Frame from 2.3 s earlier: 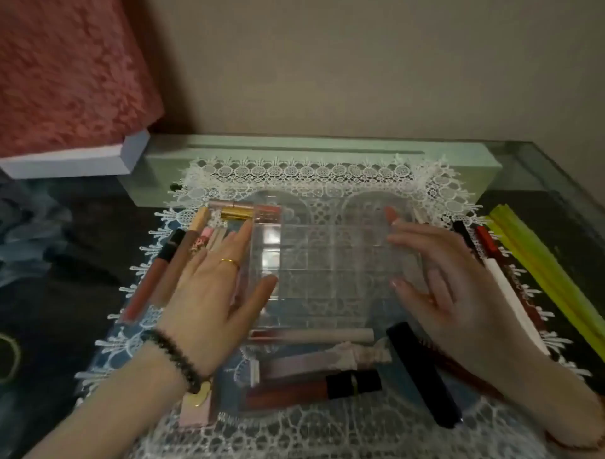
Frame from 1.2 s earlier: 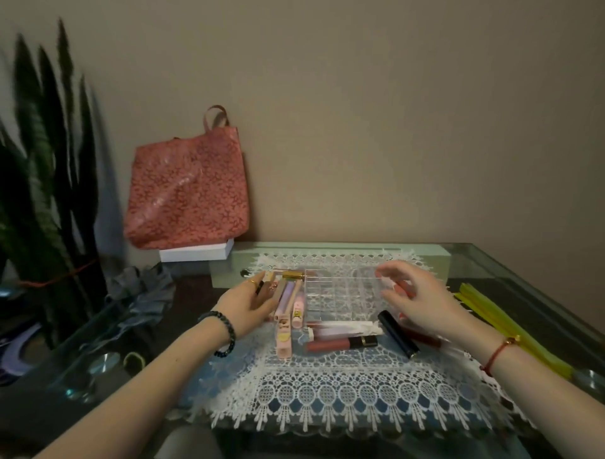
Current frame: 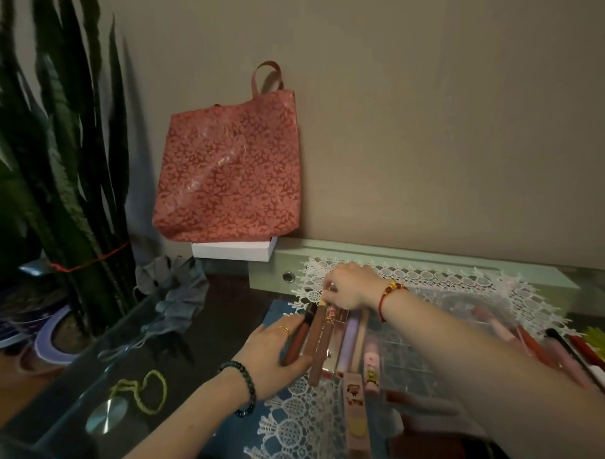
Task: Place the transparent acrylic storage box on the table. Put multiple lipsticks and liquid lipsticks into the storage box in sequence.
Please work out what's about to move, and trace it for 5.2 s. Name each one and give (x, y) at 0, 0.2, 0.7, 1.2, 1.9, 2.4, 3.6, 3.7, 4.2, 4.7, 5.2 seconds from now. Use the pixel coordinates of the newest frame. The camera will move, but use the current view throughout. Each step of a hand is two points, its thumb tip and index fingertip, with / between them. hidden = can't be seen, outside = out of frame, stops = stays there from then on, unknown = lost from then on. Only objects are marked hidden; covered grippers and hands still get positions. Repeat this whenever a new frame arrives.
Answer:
nude lip gloss with gold cap: (314, 333) (313, 333) (325, 307) (442, 233) (521, 270) (513, 287) (509, 290) stops
slim red lipstick tube: (586, 352) (586, 352) (586, 352) (586, 352) (586, 352) (586, 352) (586, 352) (586, 352) outside outside (599, 269)
left hand: (319, 352)/(316, 318) (318, 351)/(314, 308) (326, 353)/(332, 302) (439, 260)/(439, 247) (523, 278)/(518, 268) (516, 294)/(513, 282) (472, 306)/(457, 279) (466, 308)/(451, 282) (459, 307)/(448, 284) (463, 310)/(452, 281) (514, 289)/(514, 274)
right hand: (320, 292)/(323, 287) (317, 291)/(327, 296) (326, 273)/(334, 260) (450, 198)/(451, 177) (521, 236)/(518, 218) (510, 256)/(513, 241) (604, 311)/(602, 290) (599, 333)/(598, 314) (579, 351)/(588, 351) (601, 325)/(593, 317) (604, 238)/outside

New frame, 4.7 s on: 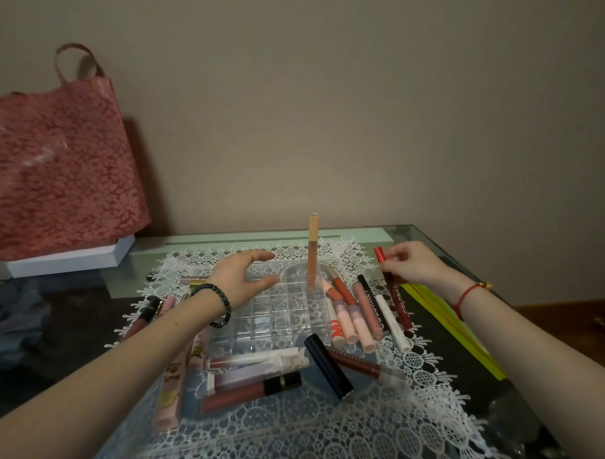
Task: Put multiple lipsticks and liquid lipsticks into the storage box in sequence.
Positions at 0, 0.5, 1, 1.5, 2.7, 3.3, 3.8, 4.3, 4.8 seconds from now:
slim red lipstick tube: (392, 287) (337, 224) (295, 213) (292, 238) (293, 252) stops
black COLORKEY lip tube: (372, 302) (372, 302) (372, 302) (372, 302) (372, 302) (372, 302) (374, 306) (379, 302) (349, 258)
left hand: (280, 275)/(276, 252) (297, 249)/(298, 237) (303, 235)/(299, 223) (300, 252)/(296, 245) (277, 260)/(275, 247) (264, 271)/(264, 257) (262, 270)/(265, 258) (264, 270)/(266, 258) (283, 262)/(285, 249)
right hand: (377, 265)/(377, 260) (335, 200)/(333, 172) (292, 184)/(289, 168) (289, 209)/(283, 198) (341, 212)/(339, 200) (365, 274)/(367, 268) (352, 275)/(359, 274) (359, 265)/(362, 271) (347, 211)/(340, 210)

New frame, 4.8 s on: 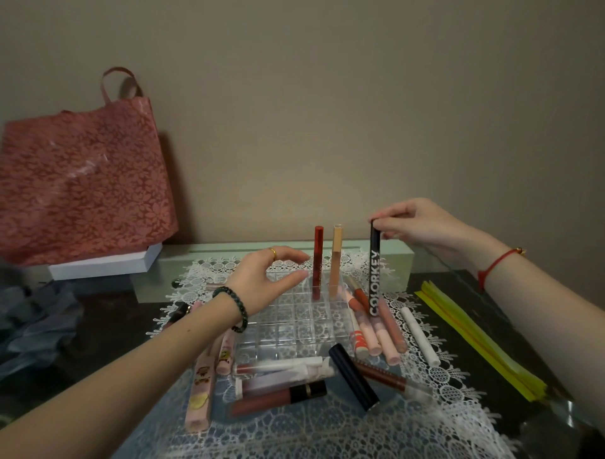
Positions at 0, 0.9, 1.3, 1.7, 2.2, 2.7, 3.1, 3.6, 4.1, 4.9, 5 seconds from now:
black COLORKEY lip tube: (374, 269) (295, 224) (293, 244) (293, 256) (291, 262) (278, 270) stops
lilac lip gloss with white angel cap: (284, 380) (284, 380) (284, 380) (284, 380) (284, 380) (284, 380) (284, 380) (284, 380) (279, 377) (266, 325) (269, 311)
left hand: (309, 271)/(311, 258) (306, 246)/(301, 238) (305, 259)/(300, 253) (305, 270)/(301, 263) (303, 269)/(300, 256) (264, 268)/(263, 250) (260, 346)/(262, 319) (254, 385)/(262, 365) (257, 378)/(267, 361) (266, 353)/(270, 331) (268, 340)/(271, 319)
right hand: (371, 222)/(364, 221) (297, 191)/(293, 183) (297, 216)/(292, 207) (296, 230)/(291, 225) (295, 234)/(290, 225) (299, 223)/(293, 201) (296, 307)/(286, 274) (289, 368)/(278, 347) (289, 374)/(280, 353) (271, 318)/(264, 283) (270, 303)/(263, 270)

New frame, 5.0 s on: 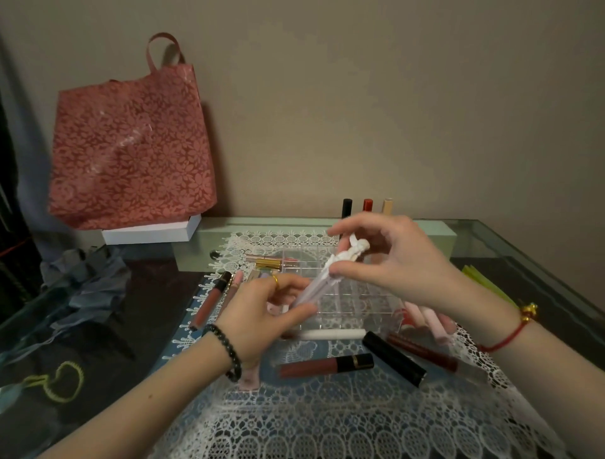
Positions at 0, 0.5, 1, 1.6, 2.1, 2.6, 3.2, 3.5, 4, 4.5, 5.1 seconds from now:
lilac lip gloss with white angel cap: (325, 279) (326, 194) (327, 215) (325, 231) (311, 235) stops
lip gloss with mirrored silver cap: (238, 306) (238, 306) (238, 306) (238, 306) (238, 306) (238, 306) (238, 306) (239, 298) (240, 287) (267, 242) (306, 210)
left hand: (319, 309)/(323, 289) (333, 223)/(326, 211) (339, 229)/(328, 218) (338, 248)/(326, 237) (303, 227)/(298, 215) (247, 253)/(247, 241) (258, 280)/(255, 270) (260, 272)/(265, 266) (260, 260)/(256, 244) (277, 227)/(269, 195) (316, 222)/(309, 209)
right hand: (327, 272)/(319, 238) (325, 168)/(325, 152) (320, 194)/(318, 180) (320, 215)/(316, 203) (316, 205)/(310, 188) (289, 235)/(281, 214) (285, 295)/(276, 273) (288, 298)/(280, 275) (294, 283)/(285, 262) (274, 207)/(266, 189) (300, 186)/(291, 171)

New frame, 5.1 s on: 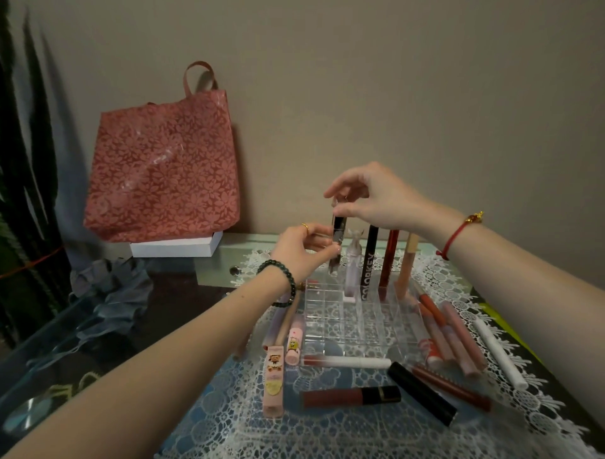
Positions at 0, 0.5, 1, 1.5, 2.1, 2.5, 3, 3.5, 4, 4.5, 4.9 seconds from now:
lip gloss with mirrored silver cap: (337, 237) (337, 250) (334, 256) (333, 258) stops
slim pale pink lip tube: (286, 323) (286, 323) (286, 323) (286, 323) (286, 323) (286, 323) (286, 323) (289, 308) (292, 284) (307, 285) (306, 275)
left hand: (342, 246)/(336, 233) (343, 259)/(335, 249) (340, 267)/(335, 261) (333, 267)/(329, 254) (287, 272)/(286, 259) (300, 295)/(305, 284) (300, 295)/(302, 296) (304, 271)/(299, 262) (292, 246)/(289, 222) (307, 255)/(304, 215) (311, 251)/(310, 218)
right hand: (330, 211)/(321, 196) (329, 231)/(322, 213) (324, 241)/(316, 220) (324, 233)/(320, 216) (332, 234)/(323, 214) (351, 297)/(338, 276) (356, 323)/(343, 304) (350, 321)/(339, 302) (329, 299)/(318, 275) (303, 243)/(291, 224) (304, 243)/(294, 235)

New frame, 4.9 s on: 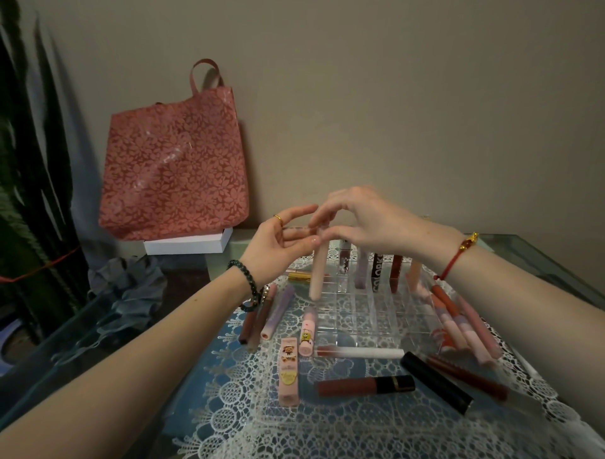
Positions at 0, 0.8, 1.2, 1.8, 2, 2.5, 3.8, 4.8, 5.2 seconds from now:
slim pale pink lip tube: (320, 264) (328, 241) (327, 254) (326, 256) (326, 256) (326, 256) (326, 256) (326, 256) hidden
brownish lip gloss with pink cap: (262, 317) (262, 317) (262, 317) (262, 317) (262, 317) (262, 317) (262, 317) (270, 298) (323, 278)
left hand: (322, 244)/(320, 211) (334, 252)/(330, 243) (333, 260)/(330, 252) (311, 251)/(309, 243) (292, 253)/(290, 244) (266, 285)/(266, 279) (272, 281)/(275, 272) (293, 262)/(284, 245) (334, 230)/(324, 211)
right hand: (315, 236)/(305, 228) (322, 217)/(317, 209) (321, 230)/(315, 222) (322, 224)/(314, 213) (323, 228)/(313, 217) (313, 297)/(300, 279) (312, 327)/(300, 318) (313, 311)/(305, 283) (328, 263)/(334, 235)

